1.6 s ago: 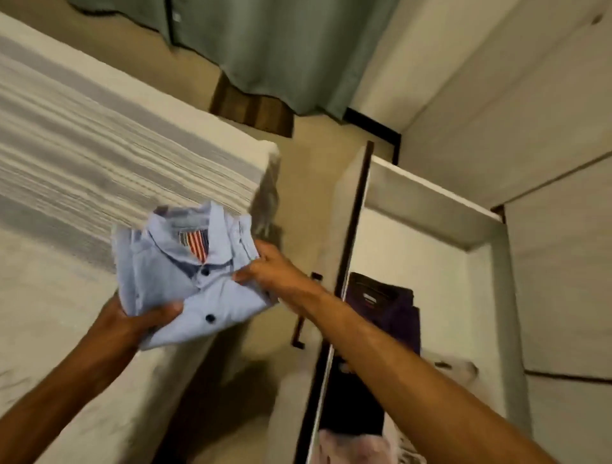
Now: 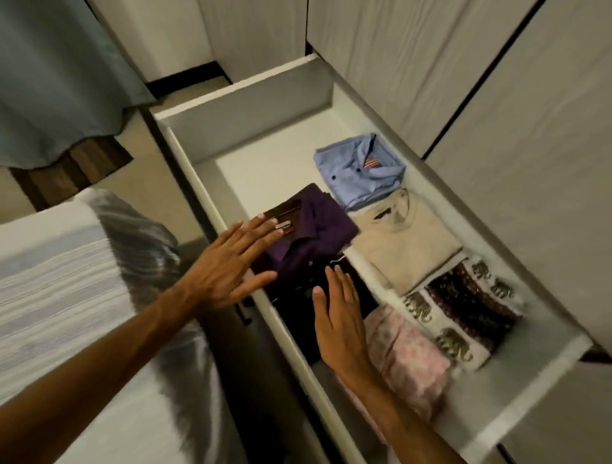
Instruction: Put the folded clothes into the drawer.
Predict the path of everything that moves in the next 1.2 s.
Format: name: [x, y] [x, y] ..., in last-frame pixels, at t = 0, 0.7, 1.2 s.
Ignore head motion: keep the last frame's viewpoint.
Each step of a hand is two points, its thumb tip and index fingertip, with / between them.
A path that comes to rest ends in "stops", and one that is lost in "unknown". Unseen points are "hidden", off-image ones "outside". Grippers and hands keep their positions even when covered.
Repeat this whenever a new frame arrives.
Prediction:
white wardrobe drawer with black handle: [349, 244] [345, 254] [415, 199]
left hand: [274, 272]/[278, 231] [293, 319]/[291, 263] [372, 252]/[389, 211]
right hand: [319, 290]/[328, 268] [348, 366]/[337, 327] [481, 299]/[478, 259]

